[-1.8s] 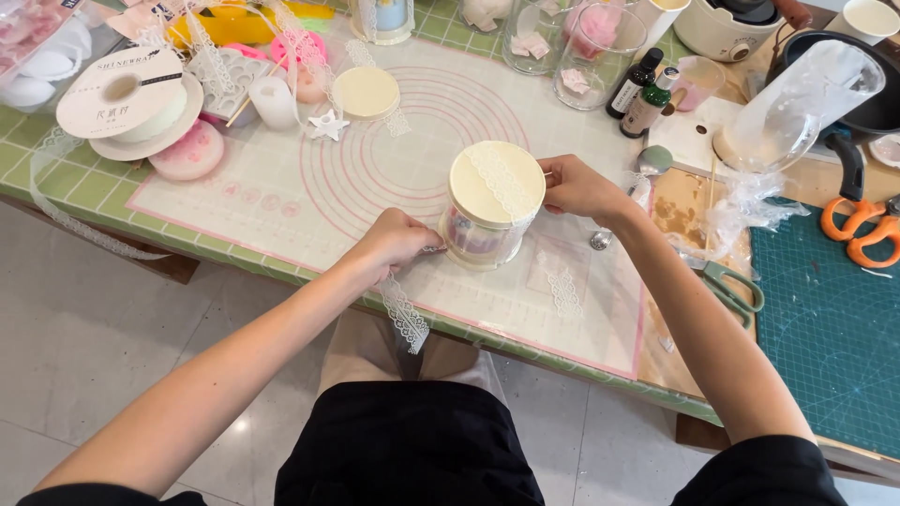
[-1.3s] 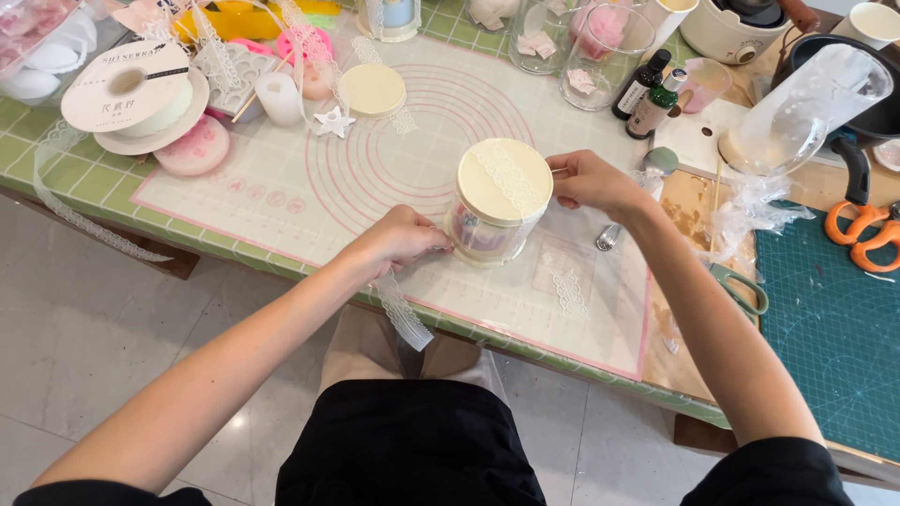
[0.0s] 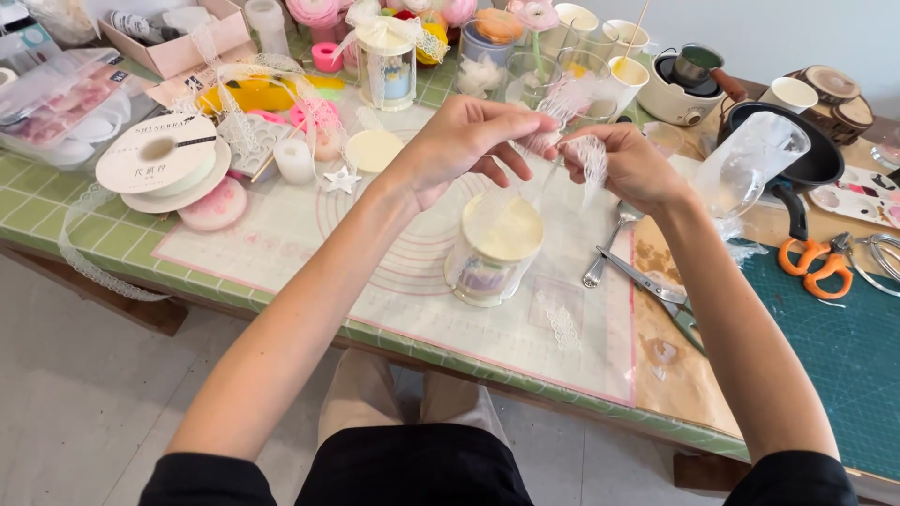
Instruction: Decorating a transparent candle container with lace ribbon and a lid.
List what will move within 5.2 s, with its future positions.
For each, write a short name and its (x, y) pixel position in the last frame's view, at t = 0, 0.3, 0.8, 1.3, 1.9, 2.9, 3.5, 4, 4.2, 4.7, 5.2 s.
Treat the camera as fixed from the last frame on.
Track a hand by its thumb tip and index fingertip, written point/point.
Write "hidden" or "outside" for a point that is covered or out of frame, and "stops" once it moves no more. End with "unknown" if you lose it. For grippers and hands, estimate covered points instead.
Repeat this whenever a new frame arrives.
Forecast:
white lace ribbon strip: (560, 145) (560, 140) (558, 135) (557, 159) (553, 171) (508, 216) (499, 235) (503, 225) (509, 222) stops
left hand: (532, 119)/(549, 133) (540, 138)/(557, 111) (559, 126)/(535, 115) (533, 186)/(535, 155) (541, 171)/(535, 146) (454, 251)/(438, 258) (434, 303)/(421, 305) (508, 196)/(545, 192) (530, 190)/(522, 179) (497, 275)/(487, 238) (483, 263)/(483, 262)
right hand: (570, 153)/(558, 154) (574, 153)/(564, 157) (582, 123)/(567, 124) (562, 118)/(563, 124) (553, 153)/(585, 176) (572, 163)/(568, 169) (563, 174)/(560, 182) (542, 164)/(541, 175) (547, 171)/(543, 179) (533, 192)/(520, 180) (529, 188)/(542, 197)

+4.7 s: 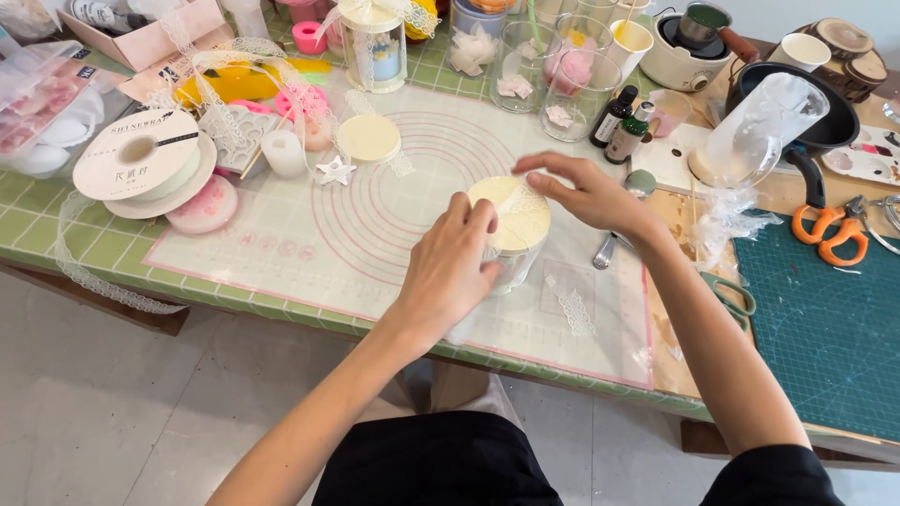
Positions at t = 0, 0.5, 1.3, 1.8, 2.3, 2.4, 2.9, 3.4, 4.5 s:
left hand: (499, 269)/(486, 231) (484, 258)/(483, 257) (497, 157)/(508, 144) (431, 250)/(443, 239) (455, 284)/(449, 279) (452, 287)/(449, 283) (447, 293)/(445, 291) (436, 279)/(449, 261) (516, 189)/(515, 181)
right hand: (532, 178)/(518, 166) (528, 172)/(541, 182) (508, 168)/(518, 166) (560, 228)/(551, 217) (529, 234)/(530, 224) (529, 233)/(531, 221) (523, 234)/(530, 220) (541, 230)/(540, 215) (522, 260)/(535, 253)

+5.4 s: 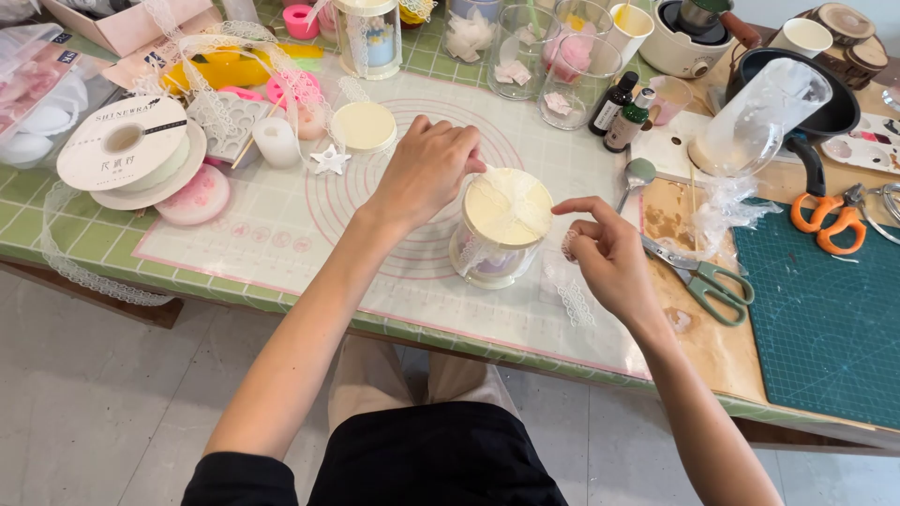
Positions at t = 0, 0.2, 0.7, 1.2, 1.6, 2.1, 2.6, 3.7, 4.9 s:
left hand: (482, 164)/(468, 160) (471, 162)/(462, 159) (467, 165)/(456, 162) (458, 181)/(474, 175) (481, 188)/(468, 180) (471, 188)/(454, 183) (471, 193)/(465, 183) (477, 184)/(474, 183) (480, 287)/(460, 276)
right hand: (575, 241)/(556, 212) (576, 245)/(552, 216) (596, 238)/(553, 216) (572, 220)/(569, 218) (567, 214)/(575, 223) (570, 224)/(578, 236) (577, 232)/(550, 195) (549, 248)/(522, 208) (539, 230)/(530, 233)

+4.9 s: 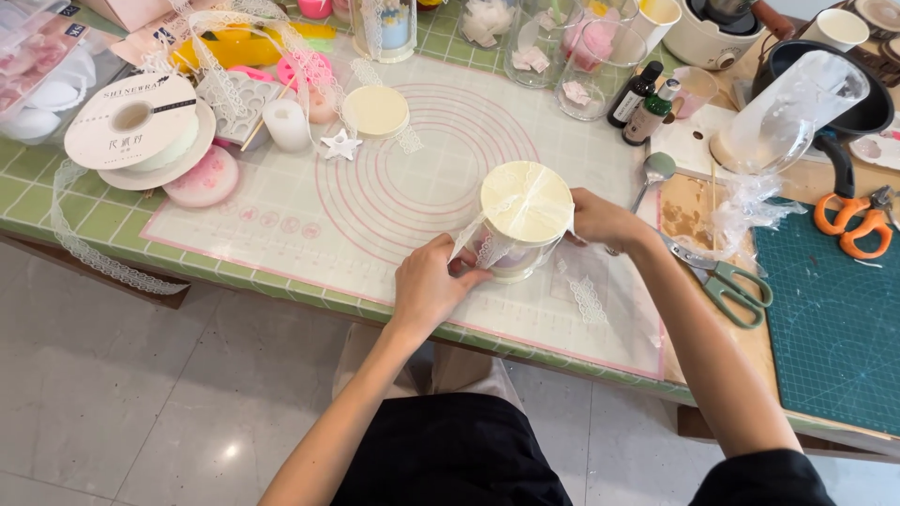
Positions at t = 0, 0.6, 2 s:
left hand: (489, 280)/(468, 269) (471, 273)/(466, 264) (473, 279)/(467, 268)
right hand: (550, 223)/(541, 226) (537, 213)/(542, 202) (544, 202)/(537, 187)

